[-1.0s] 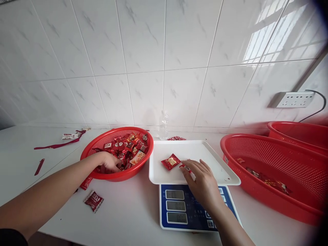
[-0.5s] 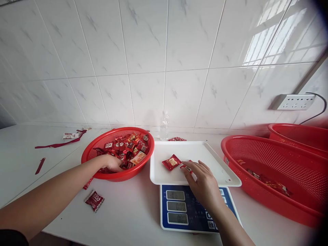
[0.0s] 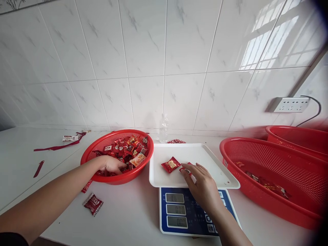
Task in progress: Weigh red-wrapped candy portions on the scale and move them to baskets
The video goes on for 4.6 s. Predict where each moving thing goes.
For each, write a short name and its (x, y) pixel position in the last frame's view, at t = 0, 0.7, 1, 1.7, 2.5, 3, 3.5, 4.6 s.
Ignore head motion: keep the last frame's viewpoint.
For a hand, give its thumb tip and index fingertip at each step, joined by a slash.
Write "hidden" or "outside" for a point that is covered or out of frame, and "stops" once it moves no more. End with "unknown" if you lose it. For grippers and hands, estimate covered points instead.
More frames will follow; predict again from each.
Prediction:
handful of red-wrapped candies: (125, 167) (158, 144) (172, 151) (168, 157) (188, 160) (190, 161) (184, 159) (172, 156)
red candy with yellow label: (171, 165) (171, 165) (171, 165) (171, 165) (179, 169) (179, 168) stops
red candy with white label: (187, 169) (187, 171) (188, 170) (187, 168) (195, 171) stops
left hand: (122, 177)/(128, 170) (165, 145)/(164, 141) (175, 150)/(174, 147) (168, 162)/(168, 155) (193, 169)/(183, 148) (190, 153)/(188, 144) (155, 153)/(156, 150) (144, 185)/(152, 182)
right hand: (184, 170)/(180, 166) (185, 169)/(181, 165) (188, 167)/(183, 164) (189, 169)/(183, 163) (206, 161)/(199, 156) (206, 161)/(200, 158) (202, 163)/(196, 160) (172, 166)/(171, 154)

